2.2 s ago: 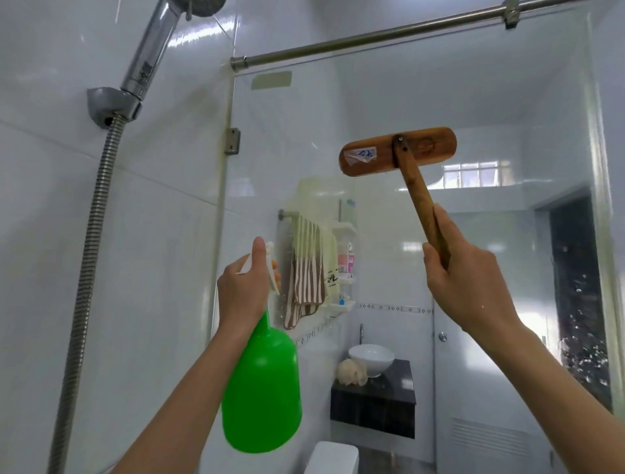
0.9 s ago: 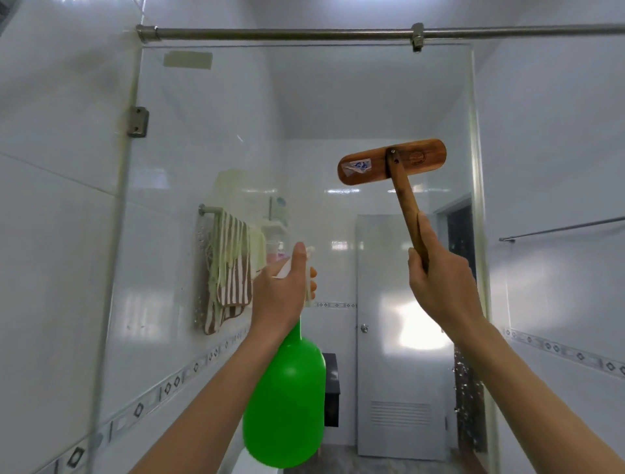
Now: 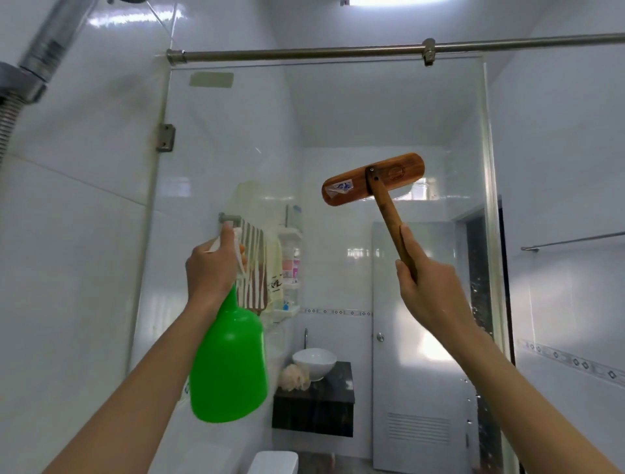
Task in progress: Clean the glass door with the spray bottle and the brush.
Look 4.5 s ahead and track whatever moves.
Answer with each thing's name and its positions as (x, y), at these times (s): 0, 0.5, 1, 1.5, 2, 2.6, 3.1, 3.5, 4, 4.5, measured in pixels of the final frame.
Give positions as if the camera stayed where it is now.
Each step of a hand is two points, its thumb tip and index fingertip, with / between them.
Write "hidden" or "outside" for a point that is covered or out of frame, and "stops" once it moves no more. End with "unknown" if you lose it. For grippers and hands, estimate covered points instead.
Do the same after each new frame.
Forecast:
green spray bottle with white trigger: (229, 340) (171, 343) (157, 339) (108, 352) (100, 345) (179, 341) (233, 339) (247, 349) (270, 388) (276, 449)
wooden scrub brush with yellow bristles: (381, 193) (323, 161) (297, 207) (242, 216) (222, 158) (316, 179) (363, 167) (425, 195) (444, 196) (450, 249)
left hand: (225, 220)/(246, 242) (177, 213)/(195, 237) (158, 209)/(176, 229) (117, 209)/(137, 226) (106, 202)/(129, 218) (188, 209)/(205, 224) (247, 209)/(263, 224) (264, 220)/(280, 235) (291, 252)/(305, 268) (298, 297)/(313, 314)
right hand: (396, 261)/(406, 220) (338, 216)/(344, 176) (313, 276)/(321, 229) (272, 274)/(261, 225) (249, 215)/(240, 169) (324, 248)/(337, 210) (372, 222)/(383, 185) (428, 260)/(444, 220) (446, 262)/(463, 225) (453, 332)/(473, 295)

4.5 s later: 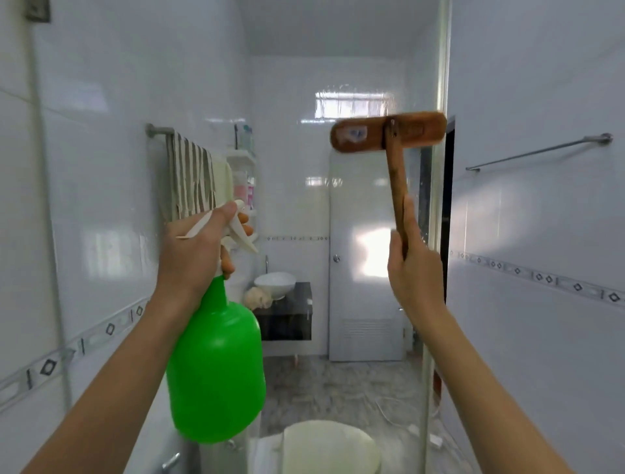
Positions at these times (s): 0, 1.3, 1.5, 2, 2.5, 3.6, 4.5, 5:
green spray bottle with white trigger: (216, 342) (115, 426) (86, 426) outside (4, 368) outside (93, 394) outside
wooden scrub brush with yellow bristles: (394, 149) (269, 228) (226, 221) (160, 137) (142, 73) (129, 136) (294, 118) (225, 263)
left hand: (230, 199)/(249, 217) (119, 277)/(146, 287) (88, 270)/(116, 280) outside/(31, 253) outside/(32, 231) outside/(5, 251) (92, 234)/(120, 247) (114, 331)/(141, 343)
right hand: (392, 232)/(413, 195) (273, 321)/(282, 287) (224, 310)/(236, 273) (184, 223)/(190, 185) (175, 159)/(174, 114) (160, 205)/(158, 168) (294, 202)/(310, 166) (248, 347)/(255, 314)

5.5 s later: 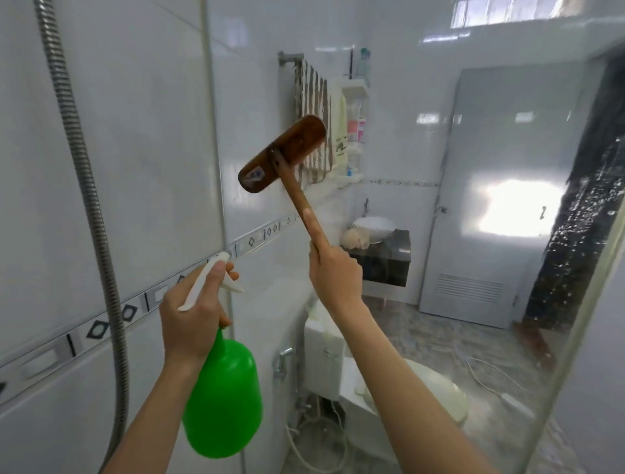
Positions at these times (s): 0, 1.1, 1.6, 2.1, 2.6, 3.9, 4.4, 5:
green spray bottle with white trigger: (223, 373) (280, 399) (341, 406) (354, 412) (355, 430) (231, 457) (229, 467) outside
wooden scrub brush with yellow bristles: (284, 170) (412, 339) (460, 319) (526, 332) (521, 298) (296, 330) (267, 320) (384, 292)
left hand: (216, 261)/(235, 271) (279, 290)/(292, 299) (348, 302)/(359, 312) (358, 311)/(370, 321) (358, 328)/(367, 334) (220, 355)/(236, 358) (223, 365)/(236, 368) (275, 390)/(283, 392)
right hand: (315, 246)/(319, 211) (433, 430)/(440, 388) (460, 406)/(482, 372) (501, 417)/(534, 391) (507, 386)/(536, 357) (345, 398)/(331, 355) (324, 373)/(300, 338) (418, 374)/(421, 341)

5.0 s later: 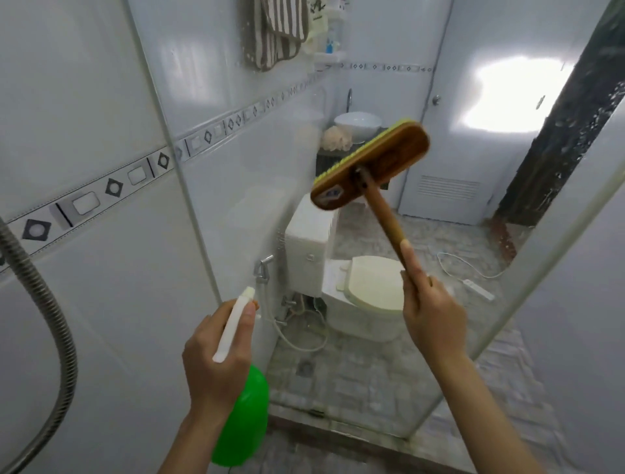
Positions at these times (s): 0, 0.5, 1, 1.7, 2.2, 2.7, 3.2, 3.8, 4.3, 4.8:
green spray bottle with white trigger: (245, 396) (333, 395) (329, 384) (318, 399) (292, 400) (261, 398) (238, 401) (227, 414) (225, 420) (249, 417)
wooden scrub brush with yellow bristles: (372, 190) (429, 216) (421, 266) (409, 309) (408, 334) (342, 335) (315, 325) (296, 333) (266, 323) (350, 354)
left hand: (246, 306)/(257, 305) (323, 312)/(331, 320) (326, 333)/(336, 333) (324, 351)/(330, 354) (304, 348)/(308, 353) (259, 350)/(266, 347) (231, 355)/(239, 349) (213, 365)/(224, 367) (212, 370)/(224, 372) (244, 368)/(254, 367)
right hand: (405, 277)/(412, 243) (443, 307)/(459, 271) (413, 319)/(433, 290) (405, 331)/(425, 320) (390, 356)/(411, 348) (340, 366)/(350, 354) (322, 359)/(329, 350) (301, 360)/(305, 353) (288, 357)/(283, 347) (345, 389)/(351, 380)

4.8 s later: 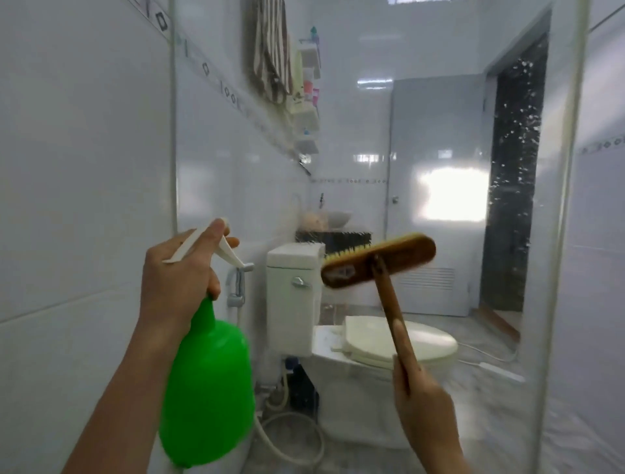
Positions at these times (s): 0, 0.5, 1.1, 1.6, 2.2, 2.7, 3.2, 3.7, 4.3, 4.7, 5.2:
green spray bottle with white trigger: (206, 362) (299, 364) (363, 379) (388, 424) outside outside outside outside outside outside outside
wooden scrub brush with yellow bristles: (383, 279) (474, 274) (538, 189) (531, 232) (474, 329) (512, 392) (496, 442) (443, 413) (424, 433) (372, 391) (322, 399)
left hand: (217, 217)/(234, 233) (315, 219)/(326, 235) (376, 237)/(387, 254) (399, 329)/(402, 330) (393, 435)/(400, 436) outside outside outside (298, 454)/(316, 461) (250, 450)/(274, 462) (194, 467)/(218, 473)
right hand: (385, 364)/(394, 320) (467, 348)/(484, 307) (522, 265)/(546, 228) (516, 306)/(542, 273) (485, 406)/(498, 372) outside/(529, 441) outside outside/(470, 470) outside outside/(397, 440) outside/(343, 451)

